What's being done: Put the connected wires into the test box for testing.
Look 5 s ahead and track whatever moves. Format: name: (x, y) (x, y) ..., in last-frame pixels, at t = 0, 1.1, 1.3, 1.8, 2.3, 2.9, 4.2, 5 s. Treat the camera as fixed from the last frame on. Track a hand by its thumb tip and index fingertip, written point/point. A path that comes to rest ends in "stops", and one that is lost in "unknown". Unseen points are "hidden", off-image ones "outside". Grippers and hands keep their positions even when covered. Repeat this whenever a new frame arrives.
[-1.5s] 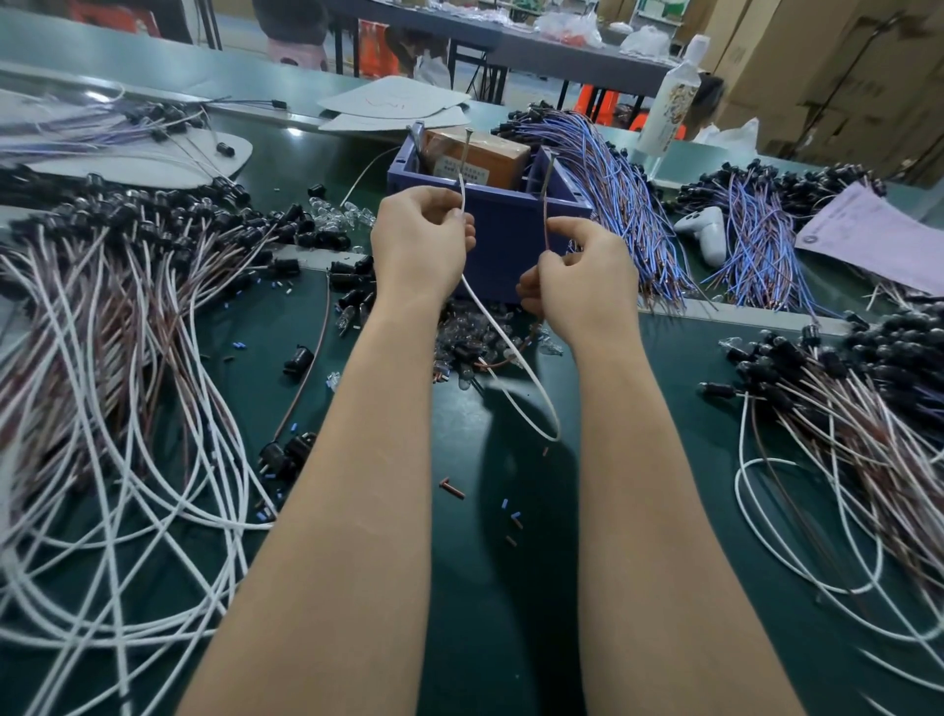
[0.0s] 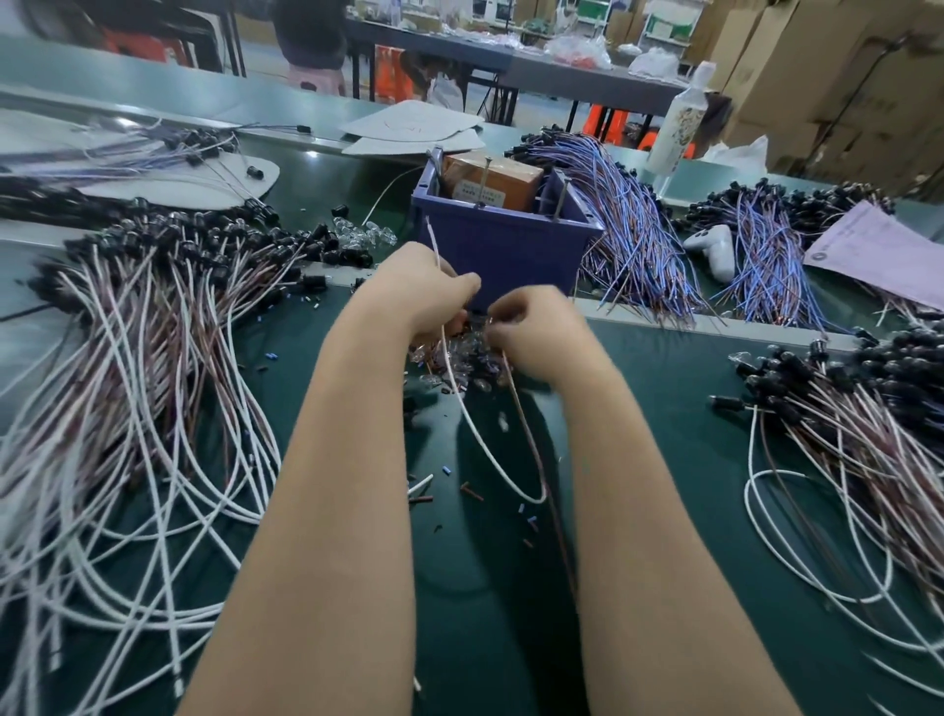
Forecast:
white and brown wire pair with black socket: (469, 413) (454, 341) (456, 347) (424, 322) (424, 322) (445, 312) (521, 236) (540, 274)
small clear bulb: hidden hidden hidden hidden (499, 374) (515, 241) (535, 232) hidden
left hand: (473, 273)/(469, 307) (515, 260)/(507, 287) (513, 274)/(504, 305) (504, 234)/(509, 243) (501, 264)/(507, 244) (498, 269)/(502, 246) (517, 239)/(524, 241) (489, 260)/(489, 279)
right hand: (491, 330)/(484, 325) (516, 256)/(501, 281) (511, 267)/(497, 292) (503, 320)/(499, 332) (496, 372)/(513, 370) (531, 244)/(524, 229) (535, 225)/(541, 224) (627, 270)/(615, 274)

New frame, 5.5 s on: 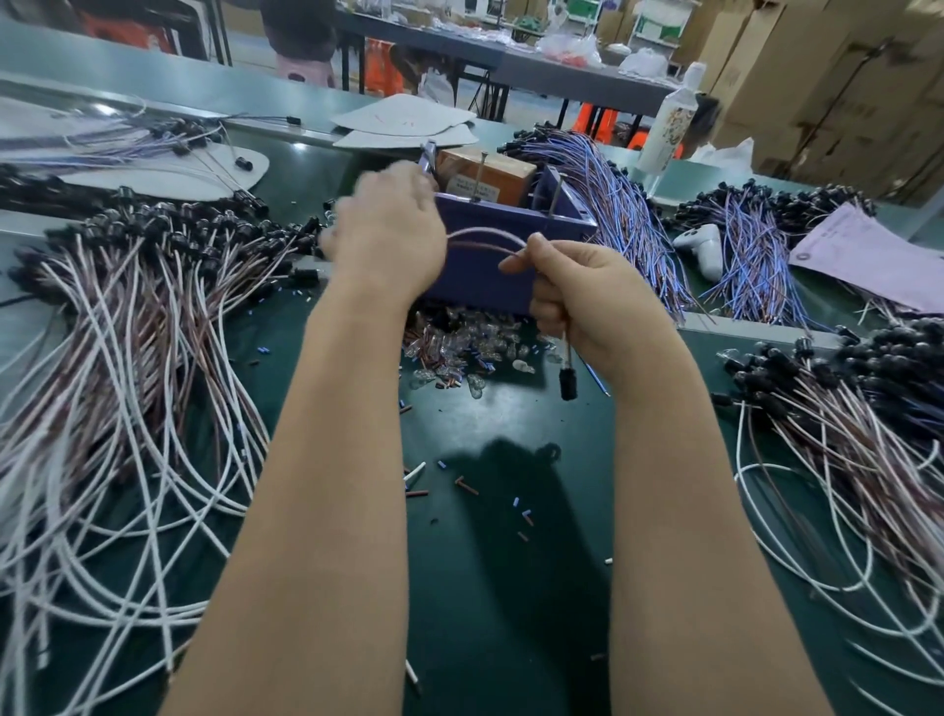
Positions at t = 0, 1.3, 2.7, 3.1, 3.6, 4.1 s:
white and brown wire pair with black socket: (494, 241) (469, 329) (525, 434) (534, 455) stops
left hand: (423, 174)/(431, 192) (492, 230)/(510, 253) (471, 233)/(474, 242) (479, 244)/(483, 258) (487, 246)/(494, 254) (498, 247)/(503, 258)
right hand: (529, 235)/(503, 273) (491, 263)/(488, 281) (561, 268)/(551, 242) (559, 267)/(552, 239) (547, 268)/(533, 241) (578, 260)/(566, 245)

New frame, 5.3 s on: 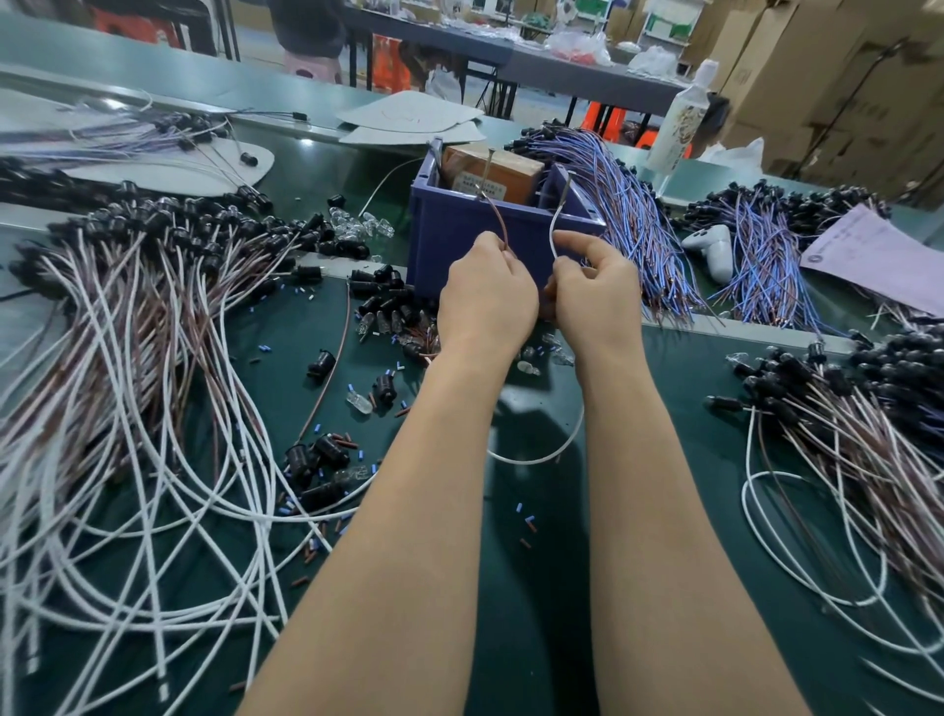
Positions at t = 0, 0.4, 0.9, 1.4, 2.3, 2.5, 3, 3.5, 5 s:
white and brown wire pair with black socket: (537, 459) (535, 458) (532, 456) (532, 454) (581, 416) (509, 353) (477, 417) (450, 419) (423, 439)
small clear bulb: hidden hidden hidden hidden hidden hidden (547, 250) (570, 285) hidden
left hand: (505, 248)/(513, 258) (500, 248)/(508, 258) (493, 244)/(509, 255) (497, 244)/(513, 254) (416, 181)/(425, 191) (453, 215)/(442, 240) (545, 264)/(544, 268) (512, 240)/(504, 247) (474, 255)/(504, 242)
right hand: (560, 265)/(545, 238) (559, 265)/(543, 238) (560, 266)/(545, 236) (558, 265)/(541, 235) (405, 350)/(408, 327) (483, 265)/(464, 242) (541, 232)/(542, 255) (575, 265)/(572, 289) (531, 212)/(516, 198)

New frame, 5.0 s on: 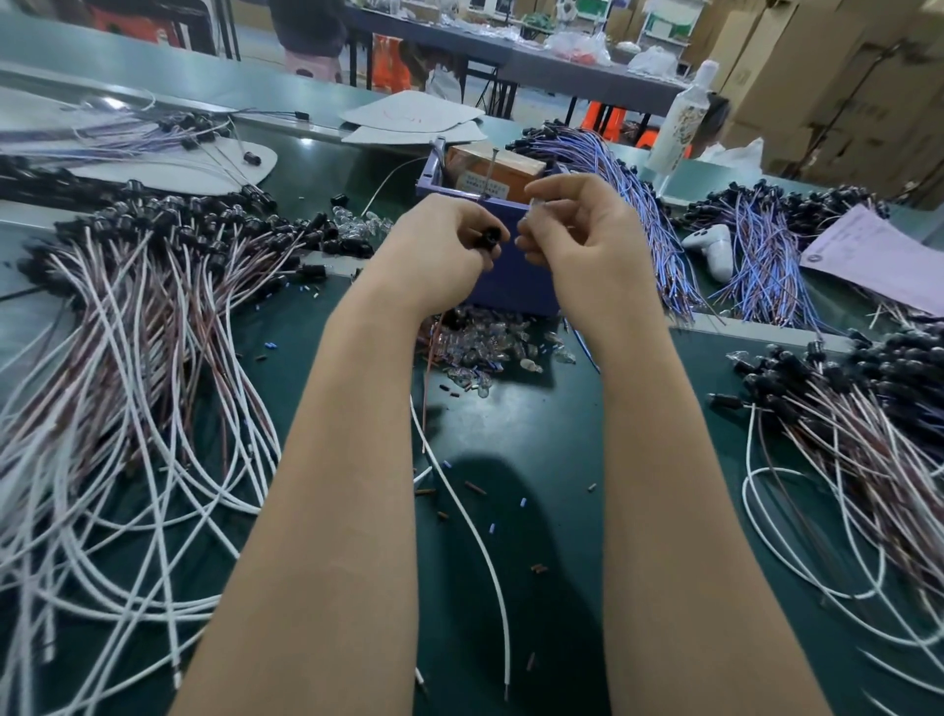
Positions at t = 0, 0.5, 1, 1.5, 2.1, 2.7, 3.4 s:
white and brown wire pair with black socket: (428, 435) (433, 480) (431, 504) (429, 505) (452, 193) (486, 255) (518, 278)
small clear bulb: (534, 210) (518, 232) (534, 235) (523, 230) (540, 365) (557, 504) (575, 490)
left hand: (479, 253)/(508, 240) (503, 249)/(510, 233) (512, 242)/(521, 240) (507, 232)/(512, 232) (520, 174)/(542, 221) (555, 325)/(557, 359) (442, 200)/(482, 235)
right hand: (535, 210)/(521, 197) (517, 226)/(511, 216) (536, 231)/(534, 227) (526, 222)/(514, 217) (629, 243)/(613, 245) (519, 245)/(502, 268) (583, 265)/(562, 250)

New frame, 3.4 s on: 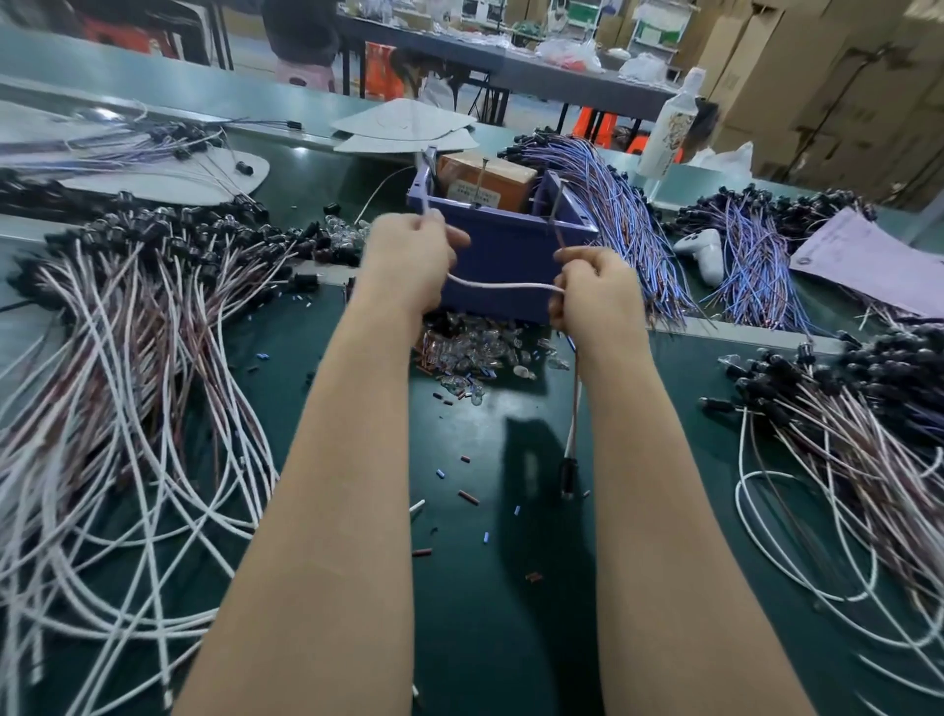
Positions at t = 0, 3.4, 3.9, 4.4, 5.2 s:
white and brown wire pair with black socket: hidden hidden hidden (313, 412) (587, 260)
left hand: (433, 211)/(473, 245) (636, 223)/(655, 207) unknown
right hand: (573, 272)/(552, 258) (616, 332)/(617, 329) unknown

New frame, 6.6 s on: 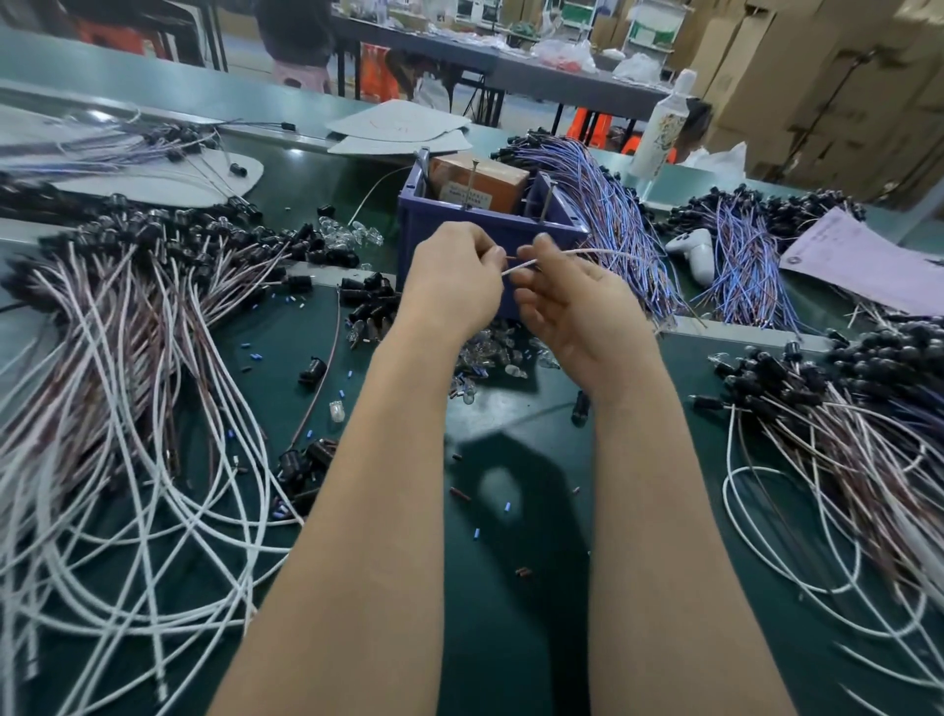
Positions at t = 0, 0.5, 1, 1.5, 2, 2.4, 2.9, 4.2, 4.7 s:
white and brown wire pair with black socket: (524, 264) (608, 252) (640, 260) (664, 270) (657, 267) (676, 295) (602, 274) (537, 385) (531, 398)
left hand: (497, 242)/(503, 259) (509, 236)/(519, 254) (536, 262)/(544, 290) (510, 248)/(519, 279) (529, 274)/(530, 309) (504, 282)/(503, 287) (497, 238)/(523, 255) (428, 218)/(445, 231) (458, 250)/(482, 276)
right hand: (536, 241)/(518, 263) (555, 244)/(538, 282) (557, 251)/(549, 264) (583, 253)/(571, 265) (576, 264)/(564, 275) (577, 257)/(570, 260) (511, 263)/(502, 294) (608, 248)/(590, 262) (546, 302)/(525, 319)

